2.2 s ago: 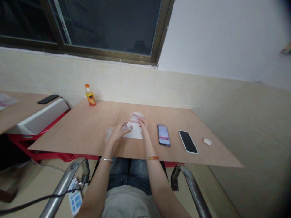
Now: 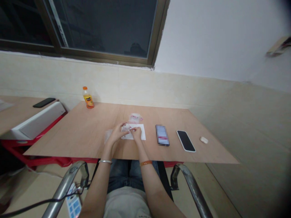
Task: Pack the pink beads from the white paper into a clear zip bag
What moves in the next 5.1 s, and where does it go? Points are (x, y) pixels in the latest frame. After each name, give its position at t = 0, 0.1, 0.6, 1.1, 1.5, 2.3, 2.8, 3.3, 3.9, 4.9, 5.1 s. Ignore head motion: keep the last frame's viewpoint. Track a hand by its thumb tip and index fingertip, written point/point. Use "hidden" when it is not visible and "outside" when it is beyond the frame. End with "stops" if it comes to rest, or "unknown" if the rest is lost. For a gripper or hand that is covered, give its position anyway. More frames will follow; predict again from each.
right hand: (131, 128)/(132, 129) (131, 130)/(132, 130) (133, 129)/(134, 129) (129, 124)/(129, 124) (134, 123)/(133, 122) (132, 127)/(131, 127) (136, 122)/(136, 122) (131, 121)/(131, 122) (134, 120)/(132, 121) (130, 128)/(128, 126) (130, 128)/(128, 127)

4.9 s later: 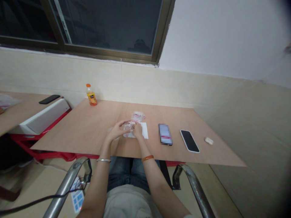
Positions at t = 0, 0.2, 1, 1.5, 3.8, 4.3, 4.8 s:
right hand: (132, 126)/(130, 124) (132, 126)/(130, 125) (134, 120)/(134, 120) (132, 121)/(131, 121) (161, 118)/(162, 116) (140, 109)/(140, 107) (129, 120)/(126, 120)

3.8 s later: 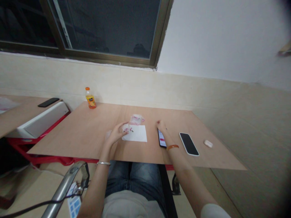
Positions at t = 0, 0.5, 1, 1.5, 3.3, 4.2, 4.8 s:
left hand: (129, 132)/(128, 123) (130, 133)/(128, 124) (131, 134)/(130, 125) (130, 133)/(129, 125) (128, 127)/(133, 127) (118, 122)/(130, 125) (122, 123)/(131, 125)
right hand: (159, 121)/(160, 119) (138, 112)/(138, 110) (128, 124)/(124, 123) (131, 120)/(128, 119) (127, 127)/(126, 131) (136, 126)/(132, 127) (134, 132)/(134, 131)

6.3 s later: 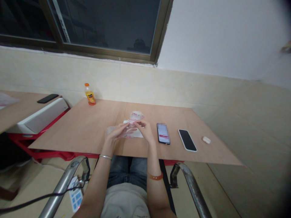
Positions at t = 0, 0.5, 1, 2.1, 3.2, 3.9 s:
clear zip bag: (129, 130) (130, 128) (131, 126) (133, 128) (137, 131) (138, 131)
left hand: (131, 124)/(134, 125) (130, 122)/(133, 123) (129, 120)/(129, 121) (134, 124)/(135, 124) (137, 125)/(136, 126) (136, 126)/(130, 129)
right hand: (135, 124)/(133, 124) (136, 122)/(135, 122) (137, 122)/(135, 123) (136, 123)/(134, 123) (137, 124)/(137, 128) (137, 125)/(143, 131)

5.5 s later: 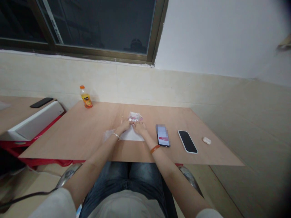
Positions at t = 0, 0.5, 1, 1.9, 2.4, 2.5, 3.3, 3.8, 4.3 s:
clear zip bag: hidden hidden hidden (121, 135) (123, 134) (124, 133) (123, 133) (125, 133) (116, 130)
right hand: (133, 124)/(134, 122) (133, 123)/(134, 123) (132, 122)/(130, 119) (119, 130)/(116, 132) (124, 131)/(124, 130) (126, 131)/(126, 130) (125, 135)/(122, 129) (125, 135)/(123, 129) (134, 127)/(132, 124)

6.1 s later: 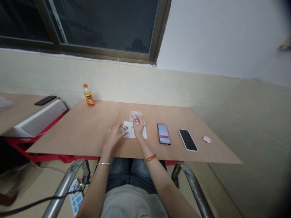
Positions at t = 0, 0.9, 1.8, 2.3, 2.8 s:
right hand: (136, 120)/(136, 117) (134, 126)/(133, 125) (139, 124)/(139, 124) (134, 124)/(133, 123) (129, 127)/(127, 124)

